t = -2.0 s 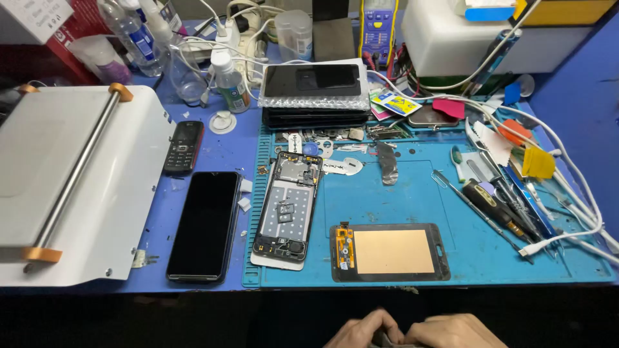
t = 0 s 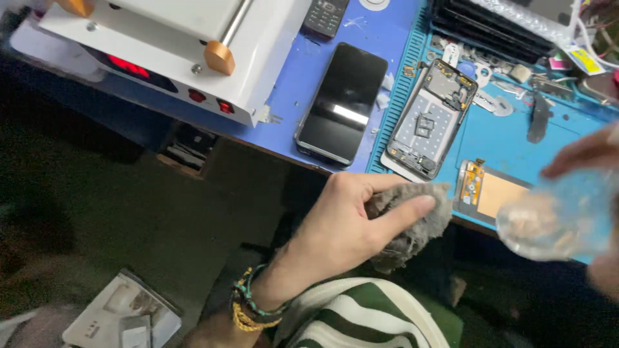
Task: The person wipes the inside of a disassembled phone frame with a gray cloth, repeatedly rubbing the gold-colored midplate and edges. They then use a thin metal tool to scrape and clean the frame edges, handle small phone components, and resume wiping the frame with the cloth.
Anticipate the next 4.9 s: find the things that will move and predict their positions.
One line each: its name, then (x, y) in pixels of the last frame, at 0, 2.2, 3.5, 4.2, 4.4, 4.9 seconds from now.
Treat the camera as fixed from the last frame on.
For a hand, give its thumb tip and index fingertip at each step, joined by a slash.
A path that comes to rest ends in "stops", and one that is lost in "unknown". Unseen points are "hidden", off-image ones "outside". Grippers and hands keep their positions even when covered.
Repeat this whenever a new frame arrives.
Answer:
gray cloth: (411, 222) (413, 193) (569, 316) (490, 272) (510, 281) (572, 293)
clear plastic spray bottle: (556, 220) outside hidden hidden hidden hidden
left hand: (426, 208)/(421, 211) (409, 186)/(415, 181) (530, 316)/(540, 298) (461, 227)/(482, 220) (452, 227)/(475, 221) (467, 233)/(488, 226)
right hand: (587, 264)/(541, 188) outside (567, 331)/(544, 302) (497, 278)/(506, 270) (536, 304)/(539, 300) (574, 308)/(571, 294)

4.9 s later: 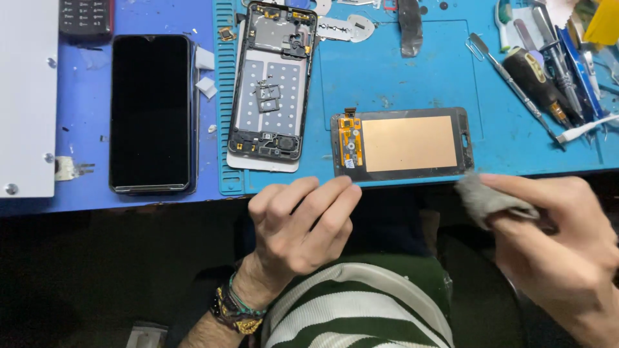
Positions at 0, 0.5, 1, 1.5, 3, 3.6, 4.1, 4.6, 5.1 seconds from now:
gray cloth: (488, 200) (412, 188) (389, 194) (437, 190) (459, 188) (448, 170) (379, 174) (455, 159) (382, 159)
right hand: (495, 215)/(486, 204) (439, 212)/(424, 196) (420, 217)/(414, 201) (471, 217)/(453, 206) (491, 216)/(463, 202) (456, 194)/(448, 189) (416, 193)/(402, 184) (474, 185)/(461, 174) (413, 175)/(403, 165)

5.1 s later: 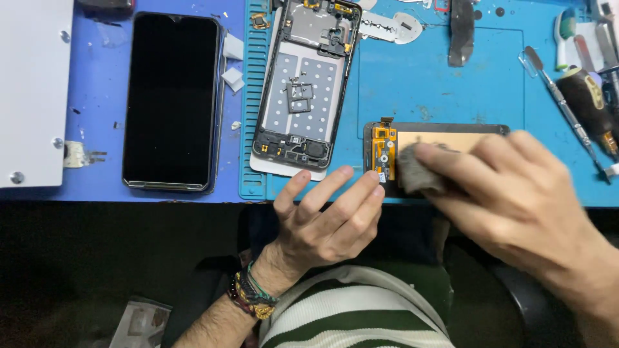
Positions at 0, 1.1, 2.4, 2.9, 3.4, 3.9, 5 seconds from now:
gray cloth: (419, 169) (408, 145) (414, 196) (410, 176) (418, 156) (430, 141) (438, 154)
right hand: (451, 192)/(441, 179) (424, 177)/(429, 168) (434, 208)/(433, 202) (430, 203)/(434, 194) (440, 186)/(439, 181) (442, 177)/(444, 174) (460, 191)/(454, 179)

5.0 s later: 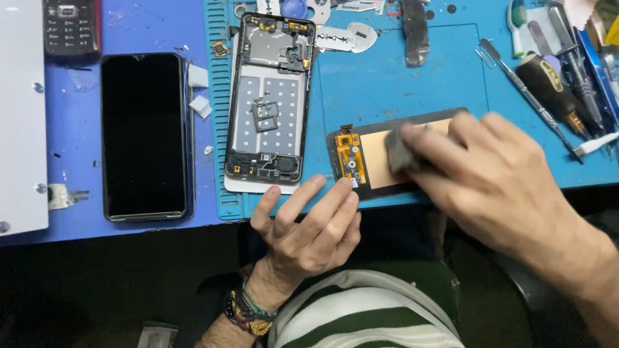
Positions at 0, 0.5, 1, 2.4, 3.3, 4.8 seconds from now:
gray cloth: (401, 152) (410, 135) (446, 134) (392, 149) (365, 311) (225, 306)
phone display panel with gold backing: (401, 154) (398, 157) (401, 152) (402, 153) (409, 163) (409, 163)
left hand: (354, 205)/(358, 197) (355, 205)/(357, 197) (354, 206)/(357, 196) (353, 202)/(356, 194) (388, 340)/(360, 313) (180, 296)/(242, 253)
right hand: (426, 184)/(420, 173) (429, 173)/(428, 166) (463, 161)/(451, 154) (420, 168)/(419, 157) (401, 303)/(401, 288) outside/(341, 292)

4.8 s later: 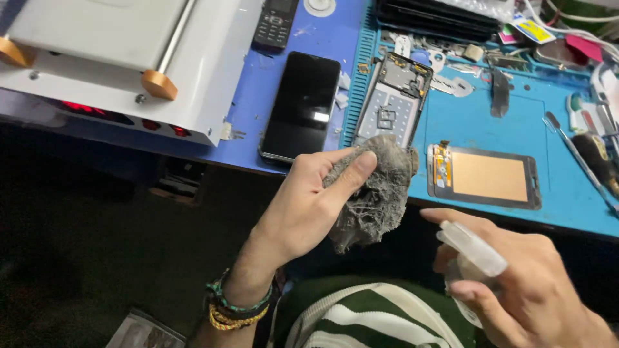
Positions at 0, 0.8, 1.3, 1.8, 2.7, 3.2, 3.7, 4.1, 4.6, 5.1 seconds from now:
gray cloth: (375, 193) (377, 206) (356, 180) (353, 172) (465, 258) (530, 271) (559, 216) (474, 194) (487, 188) (485, 198)
clear plastic spray bottle: (471, 276) (473, 78) outside outside outside hidden hidden hidden hidden hidden
phone display panel with gold backing: (483, 178) (483, 178) (483, 178) (483, 178) (483, 178) (483, 178) (474, 173) (471, 179) stops
left hand: (372, 161)/(385, 169) (386, 175)/(381, 190) (369, 172)/(370, 167) (373, 167)/(370, 166) (483, 230)/(485, 196) (490, 241)/(501, 257) (461, 218)/(473, 198) (444, 209)/(459, 198) (442, 211)/(455, 203) (443, 210)/(457, 203)
right hand: (460, 280)/(437, 225) outside/(481, 3) unknown

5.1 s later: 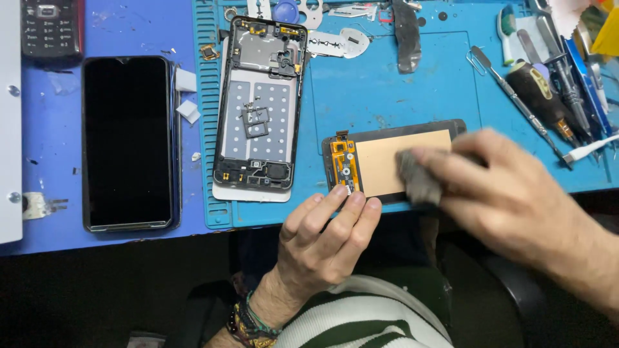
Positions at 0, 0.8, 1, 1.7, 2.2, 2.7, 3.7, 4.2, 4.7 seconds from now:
gray cloth: (418, 176) (445, 180) (447, 193) (469, 180) (454, 205) (420, 207) (379, 209) (376, 182) (414, 198)
left hand: (368, 206)/(378, 202) (367, 209)/(376, 203) (367, 208)/(377, 203) (366, 208)/(379, 204) (366, 207)/(378, 204) (362, 213)/(371, 211) (359, 213)/(363, 225) (361, 218)/(366, 226) (356, 214)/(363, 229)
right hand: (442, 200)/(439, 192) (474, 194)/(465, 188) (475, 207)/(467, 201) (495, 199)/(482, 188) (480, 225)/(480, 222) (450, 223)/(447, 217) (410, 231)/(403, 221) (405, 203)/(401, 194) (441, 213)/(435, 208)

